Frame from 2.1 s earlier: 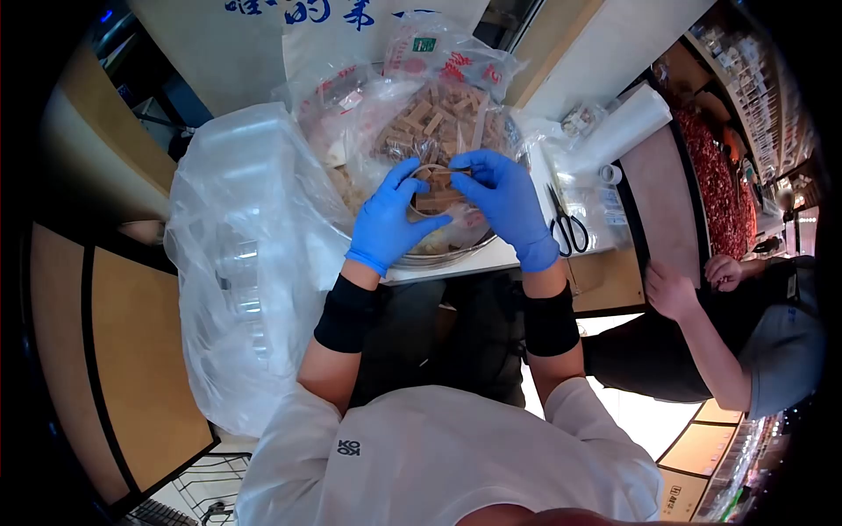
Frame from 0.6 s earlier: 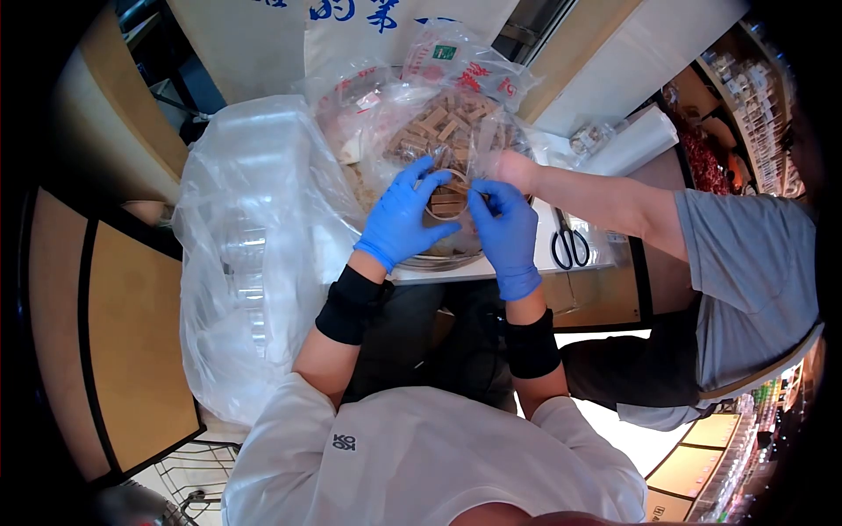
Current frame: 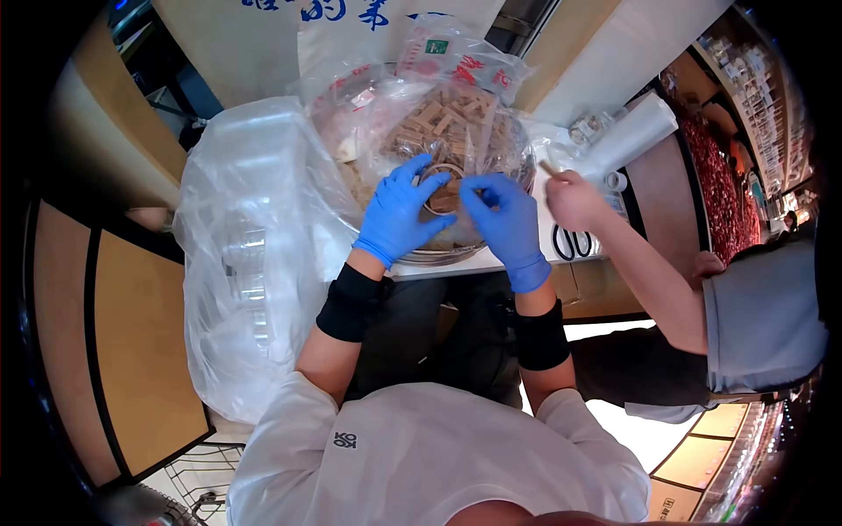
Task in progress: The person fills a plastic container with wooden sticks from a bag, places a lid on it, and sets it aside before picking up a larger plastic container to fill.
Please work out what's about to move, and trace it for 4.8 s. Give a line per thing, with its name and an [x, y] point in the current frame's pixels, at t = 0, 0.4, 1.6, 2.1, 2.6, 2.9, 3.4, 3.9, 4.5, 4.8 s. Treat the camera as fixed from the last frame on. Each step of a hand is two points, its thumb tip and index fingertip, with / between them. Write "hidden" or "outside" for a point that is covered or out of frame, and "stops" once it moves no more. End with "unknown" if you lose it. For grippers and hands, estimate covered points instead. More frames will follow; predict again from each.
small bunch of brown sticks: [479, 192] [475, 180] [447, 169] [438, 171] hidden hidden hidden hidden hidden hidden
left hand: [446, 213]/[446, 170] [447, 212]/[448, 171] [447, 209]/[438, 157] [449, 202]/[433, 151] [455, 213]/[444, 162] [452, 211]/[443, 161] [448, 204]/[440, 160] [455, 210]/[444, 158] [454, 203]/[452, 162] [447, 201]/[450, 163]
right hand: [463, 195]/[465, 183] [473, 181]/[476, 171] [453, 189]/[454, 174] [452, 183]/[452, 167] [449, 184]/[445, 169] [455, 183]/[452, 166] [461, 177]/[464, 163] [479, 178]/[476, 175] [462, 156]/[474, 154] [466, 153]/[477, 148]

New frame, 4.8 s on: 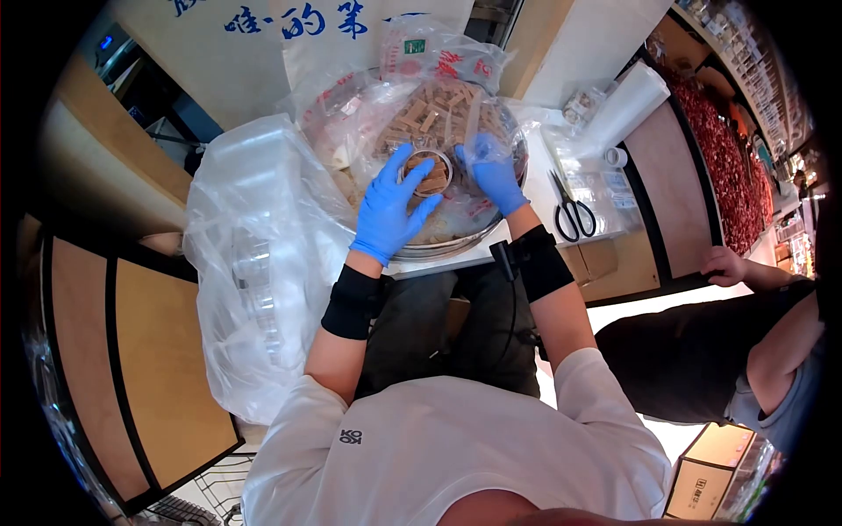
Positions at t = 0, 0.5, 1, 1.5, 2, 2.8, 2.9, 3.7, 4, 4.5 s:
clear plastic jar: [428, 178] [426, 178] [420, 183] [413, 189] [409, 182] [409, 185] [411, 185] [415, 180] [413, 179] [422, 181]
small bunch of brown sticks: hidden hidden [481, 161] [419, 180] [413, 167] [408, 178] [409, 178] [417, 174] [414, 173] [426, 173]
left hand: [436, 196]/[433, 158] [435, 194]/[421, 149] [434, 193]/[408, 143] [428, 195]/[417, 145] [418, 181]/[405, 149] [420, 187]/[404, 151] [424, 188]/[407, 151] [427, 189]/[412, 152] [425, 184]/[413, 150] [434, 187]/[421, 148]
right hand: [454, 147]/[465, 140] [472, 147]/[475, 142] [481, 169]/[486, 150] [425, 185]/[417, 166] [431, 163]/[428, 145] [426, 166]/[421, 144] [435, 162]/[429, 141] [434, 156]/[433, 140] [436, 161]/[435, 143] [445, 177]/[437, 156]

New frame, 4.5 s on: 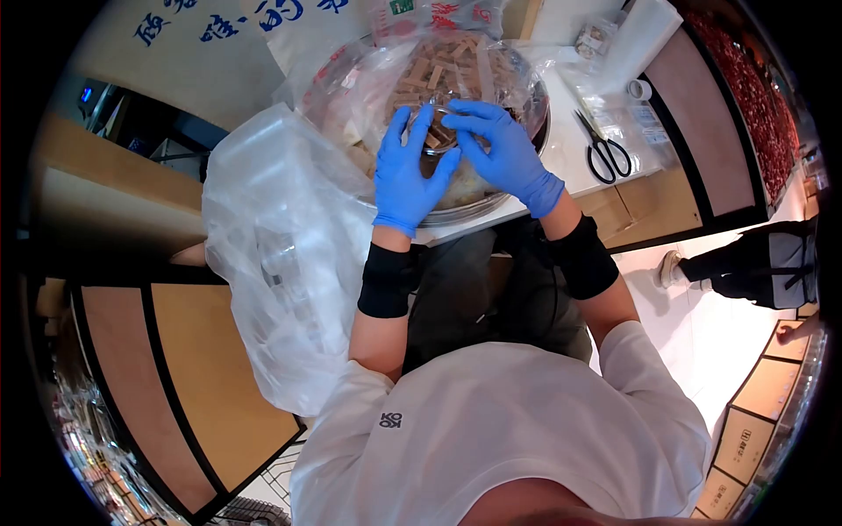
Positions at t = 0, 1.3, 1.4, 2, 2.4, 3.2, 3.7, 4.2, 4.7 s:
small bunch of brown sticks: hidden [505, 118] [506, 117] [450, 116] [451, 110] [443, 115] [434, 124] [441, 136] [441, 138]
left hand: [451, 145]/[430, 107] [456, 151]/[442, 122] [452, 147]/[437, 122] [448, 153]/[435, 124] [449, 152]/[446, 119] [455, 151]/[427, 101] [459, 149]/[410, 99] [462, 156]/[420, 111] [461, 158]/[417, 107]
right hand: [461, 133]/[449, 113] [506, 115]/[510, 113] [509, 116]/[514, 114] [465, 125]/[466, 113] [465, 113]/[467, 101] [452, 119]/[449, 98] [429, 118]/[437, 110] [442, 116]/[446, 102] [433, 119]/[440, 103]

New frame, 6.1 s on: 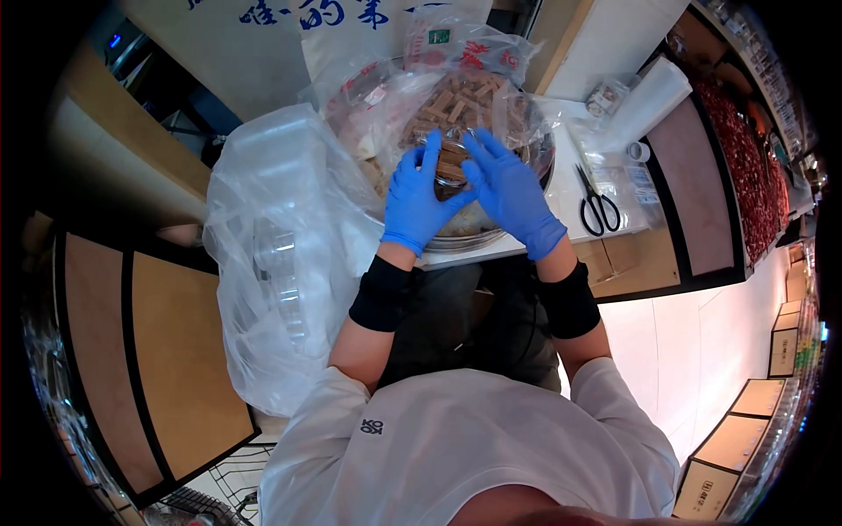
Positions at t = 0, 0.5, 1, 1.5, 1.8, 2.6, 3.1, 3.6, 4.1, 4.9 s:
left hand: [471, 187]/[437, 129] [463, 187]/[442, 133] [386, 195]/[373, 155] [373, 186]/[355, 153] [385, 182]/[365, 141] [468, 170]/[444, 124] [464, 187]/[443, 145] [466, 190]/[444, 150] stops
right hand: [464, 166]/[471, 133] [442, 201]/[457, 143] [488, 167]/[489, 156] [486, 173]/[487, 165] [487, 175]/[487, 166] [488, 173]/[487, 161] [444, 170]/[442, 147] [430, 174]/[435, 135] [426, 177]/[444, 147] [429, 159]/[444, 133]

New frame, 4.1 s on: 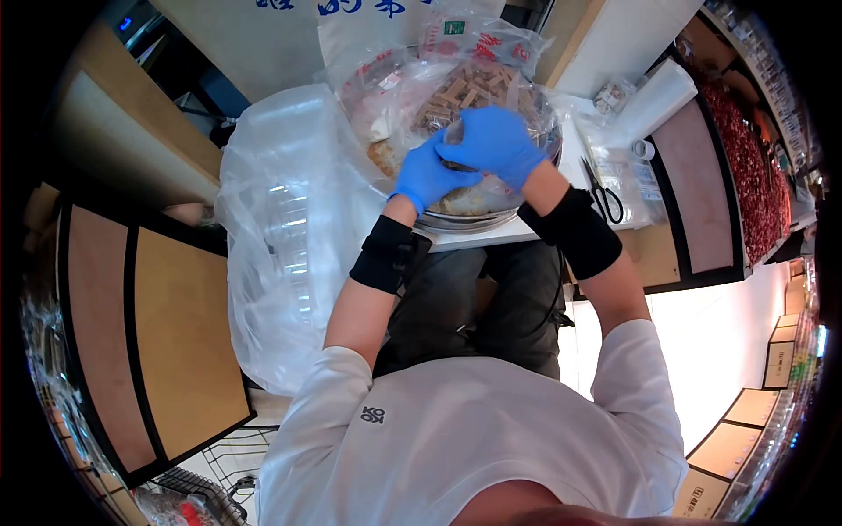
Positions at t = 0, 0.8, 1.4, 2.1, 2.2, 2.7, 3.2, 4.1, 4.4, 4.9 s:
clear plastic jar: [457, 154] [456, 157] [465, 157] [462, 161] [464, 161] [471, 155] [475, 130] [474, 132] [465, 136] [469, 139]
round translucent plastic lid: [462, 134] [464, 139] [468, 142] [466, 143] [467, 144] [479, 135] [537, 121] [531, 125] [521, 132] [523, 131]
left hand: [480, 176]/[456, 132] [475, 176]/[459, 133] [479, 180]/[464, 137] [476, 184]/[462, 142] [480, 182]/[465, 136] [484, 187]/[470, 146] [456, 126]/[440, 105] [467, 128]/[440, 107] [441, 127]/[426, 112] [457, 132]/[436, 118]
right hand: [439, 156]/[457, 130] [442, 140]/[458, 116] [451, 155]/[457, 117] [454, 142]/[459, 115] [453, 159]/[447, 124] [459, 143]/[474, 116] [518, 118]/[527, 83] [530, 102]/[509, 88] [528, 106]/[506, 91] [522, 109]/[508, 97]

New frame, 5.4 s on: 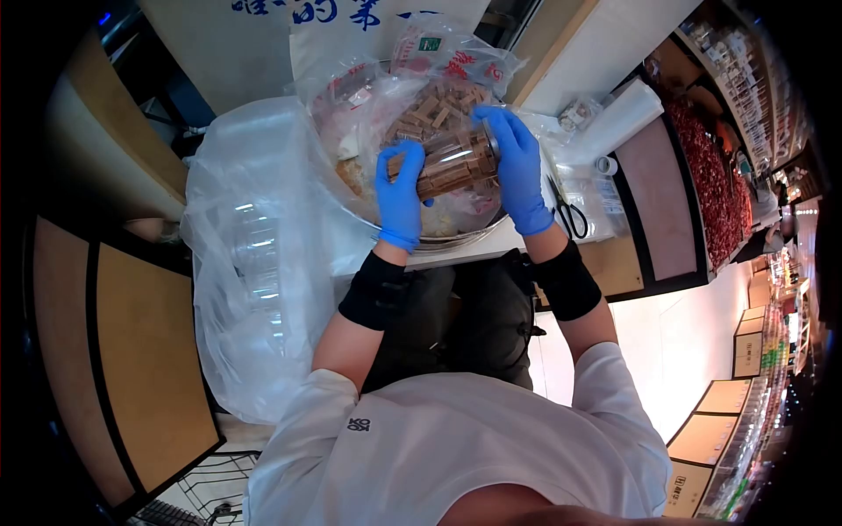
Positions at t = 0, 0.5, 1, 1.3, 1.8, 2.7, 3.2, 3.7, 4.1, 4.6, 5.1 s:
clear plastic jar: [445, 160] [455, 188] [442, 160] [451, 164] [453, 163] [461, 158] [475, 167] [495, 186] [503, 203] [516, 187] [528, 184]
round translucent plastic lid: [492, 143] [480, 165] [488, 127] [496, 147] [504, 153] [508, 141] [509, 141] [525, 162] [513, 172] [548, 137] [585, 158]
left hand: [411, 145]/[410, 144] [426, 158]/[453, 163] [404, 154]/[406, 143] [444, 168]/[418, 143] [422, 149]/[410, 137] [413, 144]/[421, 142] [432, 146]/[463, 156] [453, 166]/[491, 174] [476, 183]/[513, 200] [479, 171]/[525, 181] [462, 167]/[495, 169]
right hand: [492, 117]/[478, 108] [465, 172]/[451, 135] [471, 121]/[470, 96] [494, 118]/[479, 116] [503, 137]/[490, 109] [507, 142]/[505, 116] [497, 159]/[504, 120] [519, 198]/[506, 125] [566, 206]/[496, 122] [569, 162]/[530, 106] [581, 178]/[573, 111]

